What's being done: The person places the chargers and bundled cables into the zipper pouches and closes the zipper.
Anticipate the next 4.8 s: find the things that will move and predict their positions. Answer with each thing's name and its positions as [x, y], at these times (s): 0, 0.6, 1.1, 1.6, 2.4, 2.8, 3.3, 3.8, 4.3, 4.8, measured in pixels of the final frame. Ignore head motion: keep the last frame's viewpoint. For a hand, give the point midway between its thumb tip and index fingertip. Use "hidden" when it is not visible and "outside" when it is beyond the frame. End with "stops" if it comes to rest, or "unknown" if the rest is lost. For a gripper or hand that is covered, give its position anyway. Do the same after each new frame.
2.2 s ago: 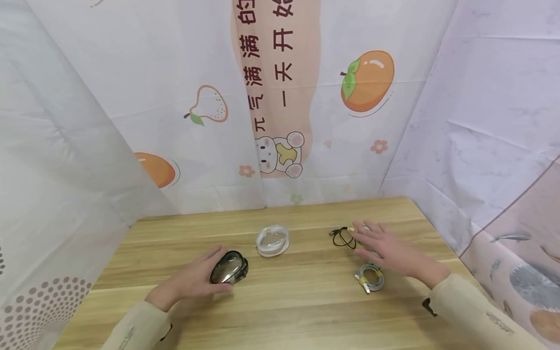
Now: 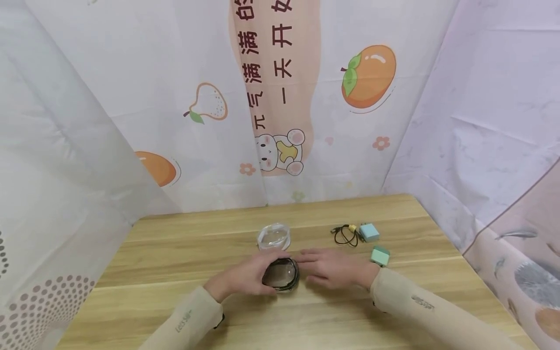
black-rimmed clear zipper pouch: [281, 274] [285, 276] [284, 272] [288, 275] [294, 278] [295, 278] [294, 279] [291, 281] stops
left hand: [283, 277] [290, 280] [285, 269] [288, 271] [297, 275] [299, 273] [292, 273] [280, 279] [273, 281] [274, 282]
right hand: [297, 277] [299, 290] stops

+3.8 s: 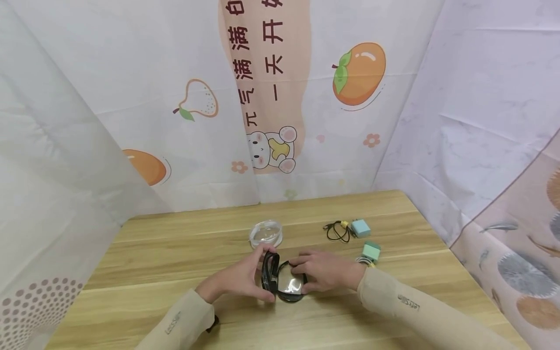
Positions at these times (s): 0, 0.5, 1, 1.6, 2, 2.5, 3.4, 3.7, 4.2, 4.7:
right hand: [294, 284] [294, 284] [294, 285] [294, 284] [295, 284] [295, 282] [303, 273] [313, 268] [347, 269] [362, 272]

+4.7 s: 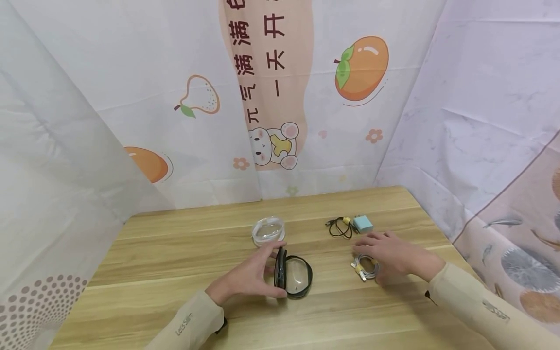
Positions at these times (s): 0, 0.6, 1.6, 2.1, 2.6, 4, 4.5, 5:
coiled gray cable with yellow tie: [366, 267] [358, 264] [332, 264] [321, 268] [305, 268] [303, 279] stops
right hand: [365, 268] [357, 266] [332, 262] [318, 266] [305, 267] [298, 278] [297, 280] [296, 283]

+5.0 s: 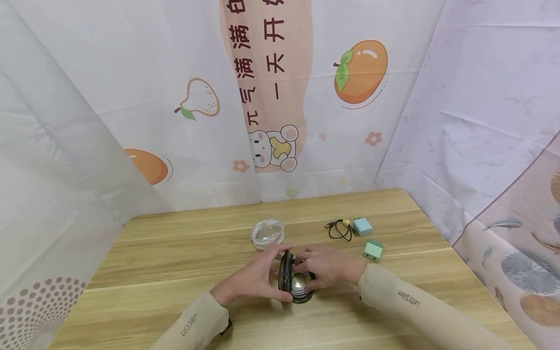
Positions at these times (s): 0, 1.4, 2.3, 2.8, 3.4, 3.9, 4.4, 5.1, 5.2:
mint green charger: [373, 251] [373, 251] [373, 253] [374, 256] [373, 256] [368, 258] [353, 260] [327, 271] [325, 272]
right hand: [296, 285] [322, 266] [373, 255] [372, 259] [373, 259] [367, 261] [353, 263] [325, 275] [324, 277]

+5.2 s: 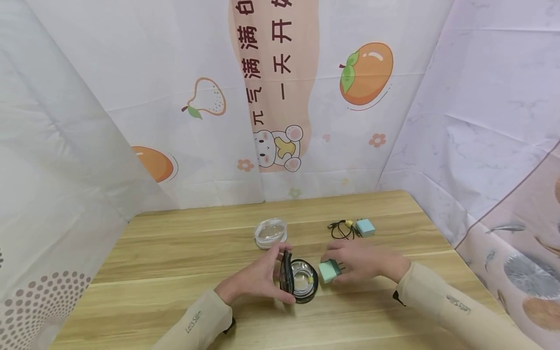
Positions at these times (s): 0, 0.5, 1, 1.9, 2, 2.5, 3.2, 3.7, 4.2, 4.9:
mint green charger: [329, 270] [325, 273] [315, 275] [304, 278] [304, 278] [304, 276] [304, 278] [298, 275] [299, 275] [303, 278]
left hand: [292, 276] [293, 274] [295, 273] [295, 273] [295, 273] [295, 272] [294, 271] [289, 261] [284, 262] [295, 267]
right hand: [327, 276] [322, 278] [311, 281] [299, 283] [299, 283] [299, 279] [301, 280] [306, 279] [307, 257] [306, 276]

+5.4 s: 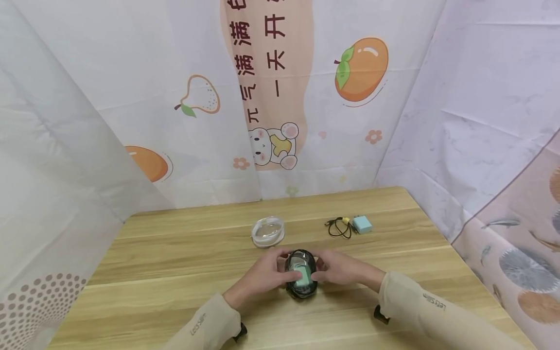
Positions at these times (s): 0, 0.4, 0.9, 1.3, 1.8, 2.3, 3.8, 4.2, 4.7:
black-rimmed clear zipper pouch: [301, 274] [298, 270] [291, 254] [290, 252] [291, 257] [289, 255] [288, 249] stops
mint green charger: [301, 276] [301, 272] [296, 258] [295, 257] [295, 262] [293, 260] [293, 256] stops
left hand: [300, 266] [296, 262] [291, 247] [289, 247] [295, 260] [290, 253] stops
right hand: [304, 270] [306, 263] [300, 249] [300, 253] [300, 252] [298, 251] [303, 271] stops

